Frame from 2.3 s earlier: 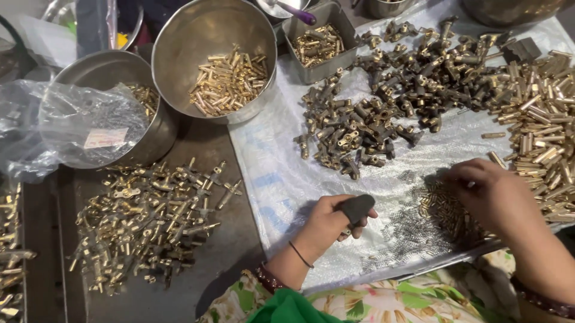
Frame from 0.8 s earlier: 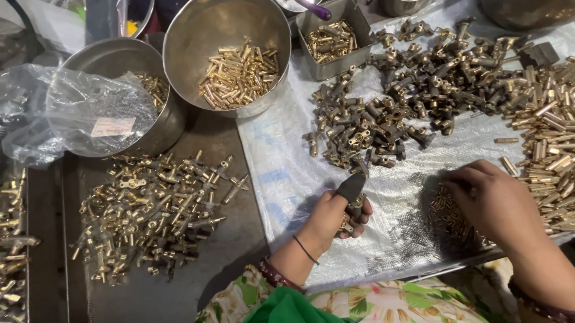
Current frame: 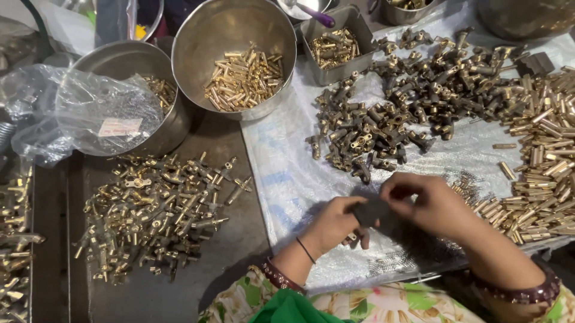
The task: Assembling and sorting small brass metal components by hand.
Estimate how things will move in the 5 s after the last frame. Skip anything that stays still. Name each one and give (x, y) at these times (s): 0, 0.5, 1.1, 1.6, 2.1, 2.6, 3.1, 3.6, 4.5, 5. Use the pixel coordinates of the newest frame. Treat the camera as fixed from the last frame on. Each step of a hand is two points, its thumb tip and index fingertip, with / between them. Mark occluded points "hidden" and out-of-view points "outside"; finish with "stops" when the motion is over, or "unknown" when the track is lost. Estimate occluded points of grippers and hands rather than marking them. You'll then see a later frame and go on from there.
dark brass valve body 2: (385, 165) (376, 174) (364, 201) (372, 212) (374, 211) (367, 208) (369, 207) (367, 206) (359, 223) (357, 222)
left hand: (367, 206)/(380, 210) (371, 212)/(383, 204) (373, 215)/(387, 203) (375, 223)/(385, 215) (377, 225)/(385, 217) (370, 223)/(384, 207) (368, 221)/(379, 215) (369, 220)/(379, 215) (369, 214)/(377, 223) (362, 199)/(374, 213)
right hand: (385, 210)/(381, 197) (398, 178)/(398, 167) (450, 168)/(457, 156) (437, 171)/(433, 158) (381, 173)/(386, 165) (385, 208)/(381, 199) (502, 144)/(505, 134) (391, 198)/(385, 189) (420, 186)/(415, 175) (435, 192)/(439, 179)

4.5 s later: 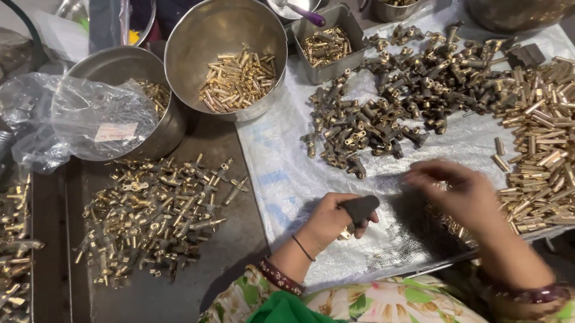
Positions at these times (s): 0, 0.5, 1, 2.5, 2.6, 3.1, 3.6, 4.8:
dark brass valve body 2: (358, 222) (356, 220) (354, 213) (357, 222) (356, 221) (358, 217) (352, 211) hidden
left hand: (368, 212)/(376, 221) (361, 197)/(372, 211) (353, 184)/(368, 204) (361, 196)/(372, 212) (362, 197)/(371, 213) (361, 190)/(371, 209) (351, 182)/(365, 199) (252, 179)/(241, 167)
right hand: (417, 183)/(412, 173) (432, 189)/(436, 175) (399, 193)/(389, 187) (423, 139)/(417, 129) (473, 129)/(468, 123) (443, 198)/(443, 185) (375, 206)/(369, 195) (392, 181)/(395, 172)

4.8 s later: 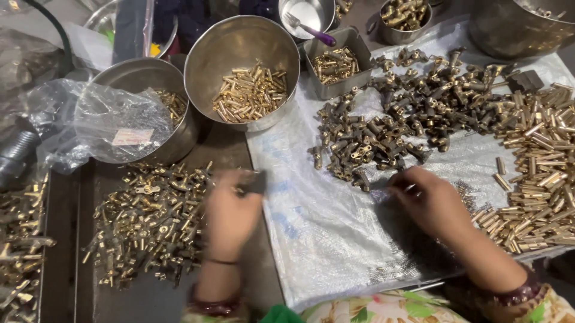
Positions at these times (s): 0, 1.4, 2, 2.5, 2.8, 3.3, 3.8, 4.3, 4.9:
dark brass valve body 3: (361, 179) (369, 234) (359, 222) (365, 223) (365, 220) (364, 219) (365, 223) (353, 235) (350, 227)
shiny brass spindle 2: hidden hidden hidden hidden (414, 186) (371, 213) (369, 219) hidden hidden
left hand: (257, 185)/(247, 173) (368, 249)/(382, 237) (361, 239)/(373, 222) (362, 241)/(383, 227) (362, 237)/(380, 224) (361, 239)/(373, 224) (368, 239)/(377, 231) (361, 219)/(370, 229) (353, 201)/(364, 228)
right hand: (394, 192)/(396, 184) (363, 202)/(353, 183) (373, 224)/(371, 213) (500, 164)/(512, 161) (413, 194)/(416, 172) (379, 207)/(376, 204) (377, 213)/(372, 211) (444, 193)/(443, 180) (448, 193)/(458, 185)

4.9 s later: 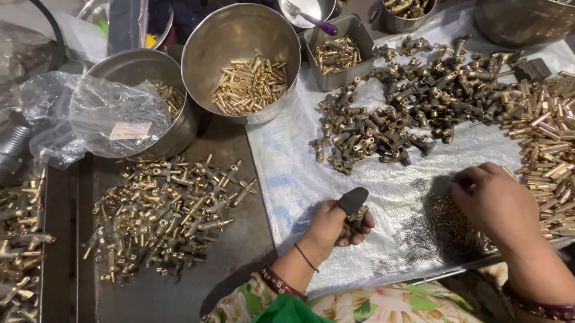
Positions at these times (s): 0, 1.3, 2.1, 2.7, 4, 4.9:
dark brass valve body 3: (354, 222) (350, 222) (355, 237) (353, 242) (354, 237) hidden
dark brass valve body 4: (403, 157) (403, 155) (354, 211) (373, 210) (362, 201) (364, 213)
left hand: (357, 195)/(368, 222) (355, 196)/(360, 220) (369, 217)/(373, 217) (368, 225)/(381, 214) (367, 217)/(374, 209) (370, 230)/(376, 210)
right hand: (454, 187)/(464, 178) (400, 158)/(408, 147) (431, 206)/(418, 190) (407, 198)/(412, 184) (393, 207)/(388, 200) (383, 219)/(379, 210)

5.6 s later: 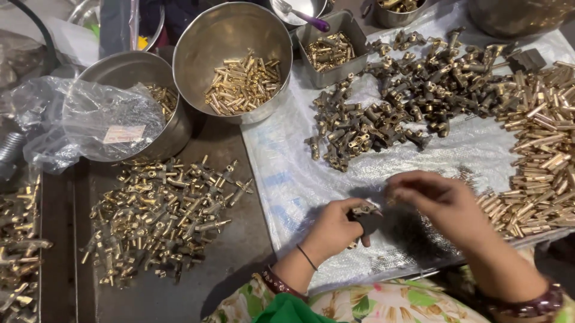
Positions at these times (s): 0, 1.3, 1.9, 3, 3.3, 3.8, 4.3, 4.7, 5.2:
dark brass valve body 4: (364, 211) (358, 226) (356, 218) (355, 227) hidden hidden hidden hidden hidden
dark brass valve body 5: (417, 139) (417, 139) (417, 139) (417, 139) (414, 137) (365, 204) (365, 206) (361, 205) (361, 209)
left hand: (373, 223)/(379, 215) (364, 211)/(375, 216) (355, 190)/(367, 220) (363, 202)/(370, 225) (364, 214)/(373, 212) (363, 219)/(369, 201) (363, 222)/(366, 196) (368, 212)/(376, 211) (368, 224)/(380, 215)
right hand: (402, 193)/(394, 182) (459, 184)/(460, 173) (448, 177)/(464, 173) (417, 144)/(420, 127) (414, 147)/(418, 132) (389, 213)/(385, 191) (387, 208)/(382, 197) (504, 128)/(503, 121) (500, 132)/(505, 133)

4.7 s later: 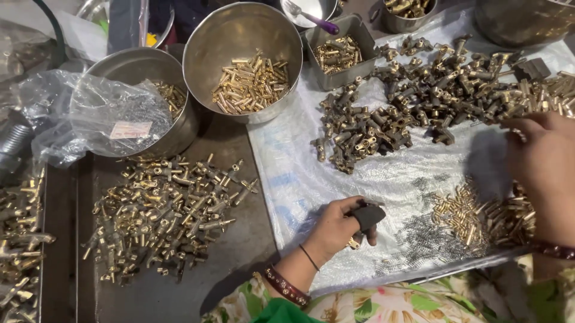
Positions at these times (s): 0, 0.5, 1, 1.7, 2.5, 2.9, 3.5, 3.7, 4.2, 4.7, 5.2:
dark brass valve body 5: (367, 206) (366, 211) (370, 219) (364, 227) (358, 216) (359, 214) (364, 219) (362, 217) hidden hidden hidden
dark brass valve body 6: (441, 135) (441, 135) (441, 135) (441, 135) (441, 135) (441, 135) (441, 135) (441, 135) (447, 136) (357, 201) (370, 255)
shiny brass spindle 3: hidden (500, 142) (379, 211) hidden hidden hidden hidden hidden hidden hidden hidden
left hand: (373, 214)/(380, 213) (373, 226)/(385, 217) (378, 232)/(380, 225) (367, 212)/(380, 219) (358, 191)/(370, 211) (354, 195)/(364, 209) (361, 200)/(367, 209) (359, 197)/(366, 208) (158, 198)/(142, 180) (368, 212)/(373, 199) (365, 272)/(373, 263)
right hand: (508, 133)/(508, 126) (504, 136)/(509, 138) (390, 209)/(383, 209) (468, 192)/(466, 180) (395, 201)/(392, 190) (376, 215)/(375, 201) (374, 216)/(377, 201) (376, 213)/(383, 196) (442, 146)/(448, 125) (449, 172)/(447, 159) (471, 234)/(467, 224)

